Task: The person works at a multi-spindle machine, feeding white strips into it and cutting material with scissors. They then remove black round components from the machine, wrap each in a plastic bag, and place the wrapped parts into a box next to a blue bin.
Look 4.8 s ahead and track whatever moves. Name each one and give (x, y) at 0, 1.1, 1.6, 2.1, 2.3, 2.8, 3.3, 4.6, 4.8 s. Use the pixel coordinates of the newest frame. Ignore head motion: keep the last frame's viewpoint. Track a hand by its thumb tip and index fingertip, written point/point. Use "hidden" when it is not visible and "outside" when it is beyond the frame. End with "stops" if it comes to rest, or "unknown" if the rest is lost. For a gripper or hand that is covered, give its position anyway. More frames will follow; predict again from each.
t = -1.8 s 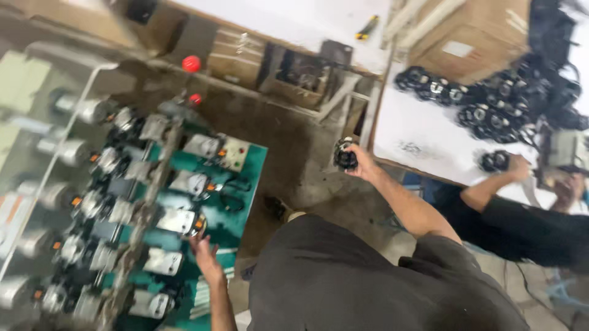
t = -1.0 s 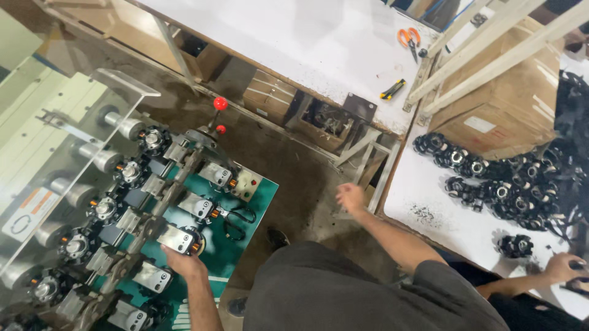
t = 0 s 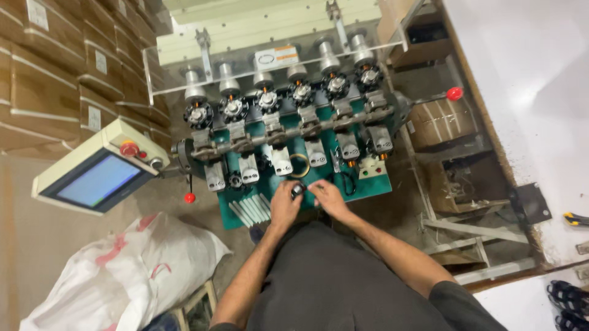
black round stator with copper coil: (297, 190) (272, 197) (239, 235) (238, 238) (243, 232) (254, 212) (266, 203) (283, 195) (283, 195)
left hand: (301, 194)/(298, 185) (272, 191)/(270, 185) (239, 227)/(240, 227) (237, 231)/(238, 230) (245, 226)/(242, 224) (262, 210)/(249, 198) (261, 205)/(265, 190) (339, 158)/(338, 154) (335, 141)/(342, 143)
right hand: (312, 186)/(311, 187) (289, 210)/(288, 205) (288, 198)/(279, 186) (278, 194)/(277, 189) (277, 200)/(282, 197) (276, 200)/(283, 204) (275, 187)/(279, 189) (358, 177)/(352, 179) (369, 156)/(357, 162)

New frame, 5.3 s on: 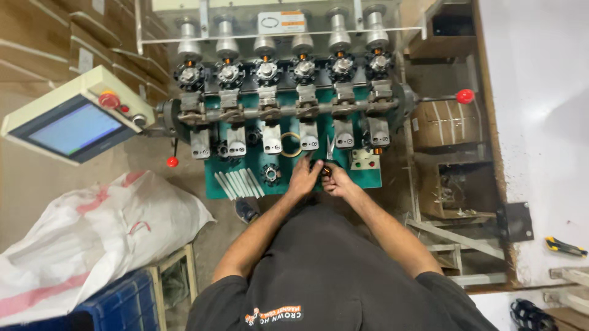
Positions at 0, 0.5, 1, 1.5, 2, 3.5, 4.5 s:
black round stator with copper coil: (325, 172) (260, 180) (248, 185) (222, 168) (200, 188) (211, 204) (218, 172)
white tape strip: hidden hidden hidden hidden (234, 183) (243, 182) (241, 164)
left hand: (321, 158)/(318, 151) (260, 170)/(267, 170) (242, 171)/(259, 176) (230, 163)/(229, 155) (211, 185)/(212, 177) (223, 205)/(220, 196) (232, 181)/(222, 152)
right hand: (323, 157)/(321, 167) (289, 183)/(289, 182) (277, 185)/(267, 179) (240, 172)/(238, 167) (222, 90)/(227, 64) (243, 178)/(243, 182) (251, 180)/(240, 160)

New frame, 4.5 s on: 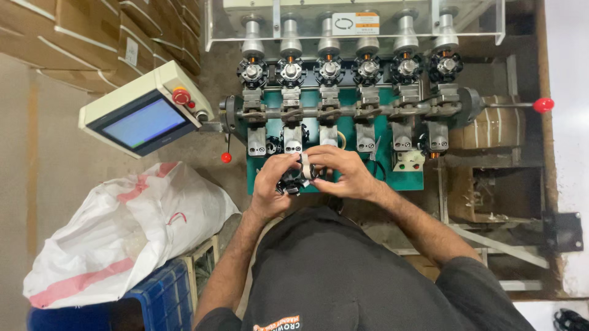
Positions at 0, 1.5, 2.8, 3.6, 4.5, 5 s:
black round stator with copper coil: (434, 147) (437, 153) (306, 186) (288, 174) (267, 202) (289, 192)
white tape strip: hidden (303, 181) hidden hidden (280, 177) (296, 184)
left hand: (298, 182)/(295, 154) (428, 121)/(425, 119) (293, 171)/(307, 174) (288, 169)/(290, 163) (275, 209)/(268, 195) (287, 187)/(296, 176)
right hand: (317, 183)/(309, 162) (457, 140)/(430, 147) (323, 176)/(319, 171) (303, 182)/(297, 177) (281, 181)/(283, 187) (307, 179)/(312, 180)

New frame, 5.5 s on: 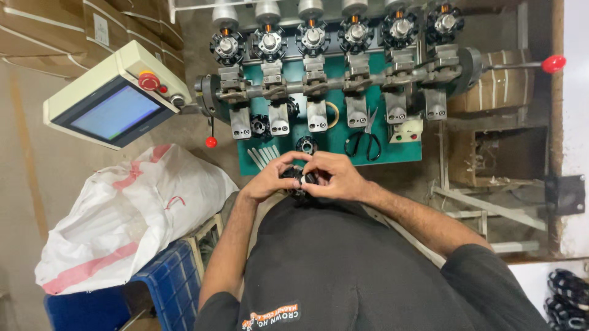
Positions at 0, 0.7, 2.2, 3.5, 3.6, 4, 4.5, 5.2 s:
black round stator core: hidden hidden hidden (420, 135) (421, 130) (436, 116) (432, 112) (432, 112)
left hand: (299, 185)/(307, 160) (309, 137)/(307, 129) (354, 130)/(344, 139) (372, 134)/(379, 141) (392, 120)/(404, 127) (411, 97)/(439, 102) (373, 130)/(370, 112) (348, 128)/(368, 142)
right hand: (308, 185)/(309, 173) (304, 140)/(311, 145) (458, 223)/(459, 217) (403, 142)/(400, 144) (412, 131)/(409, 132) (413, 130)/(411, 129) (407, 145)/(399, 140) (366, 153)/(369, 133)

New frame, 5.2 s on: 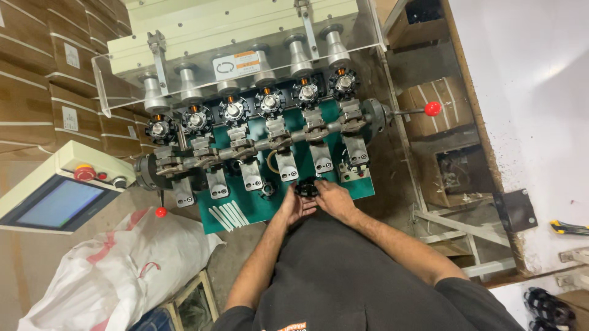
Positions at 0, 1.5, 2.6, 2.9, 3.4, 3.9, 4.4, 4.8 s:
black round stator core: (306, 189) (324, 169) stops
black round stator core: (267, 189) (267, 189) (271, 185) (288, 190) (289, 176) stops
left hand: (296, 176)/(318, 186) (313, 152)/(337, 154) (286, 179)/(272, 175) (273, 171)/(280, 177) (279, 157)/(302, 155) (247, 156)/(239, 144) (246, 178)/(266, 173) (249, 167)/(272, 165)
right hand: (315, 198)/(314, 179) (324, 179)/(322, 179) (301, 198)/(300, 194) (294, 191)/(293, 195) (297, 182)/(295, 182) (293, 196)/(286, 196) (266, 193)/(261, 196) (271, 193)/(270, 192)

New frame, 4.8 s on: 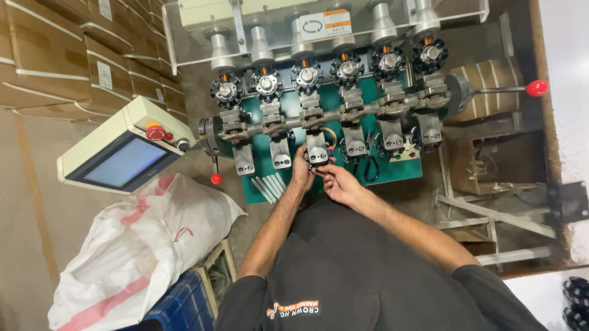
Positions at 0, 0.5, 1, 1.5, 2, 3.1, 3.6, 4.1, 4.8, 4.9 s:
black round stator core: hidden hidden (314, 193) (291, 177) (281, 166) stops
black round stator core: hidden hidden hidden hidden hidden (298, 178) (267, 182) (249, 172) (250, 164) (250, 164)
left hand: (305, 138)/(329, 137) (273, 130)/(281, 118) (322, 193)/(309, 179) (259, 160)/(279, 156) (273, 144)/(298, 145) (280, 165)/(302, 160) (248, 169)/(269, 161) (237, 152)/(260, 147) (241, 172)/(255, 175) (244, 200)/(251, 204)
right hand: (321, 166)/(319, 166) (331, 190)/(325, 189) (321, 195)/(312, 186) (292, 177)/(291, 180) (288, 173)/(288, 173) (315, 186)/(310, 190) (271, 185)/(268, 187) (255, 176)/(253, 175) (255, 167)/(251, 174) (254, 165)/(251, 171)

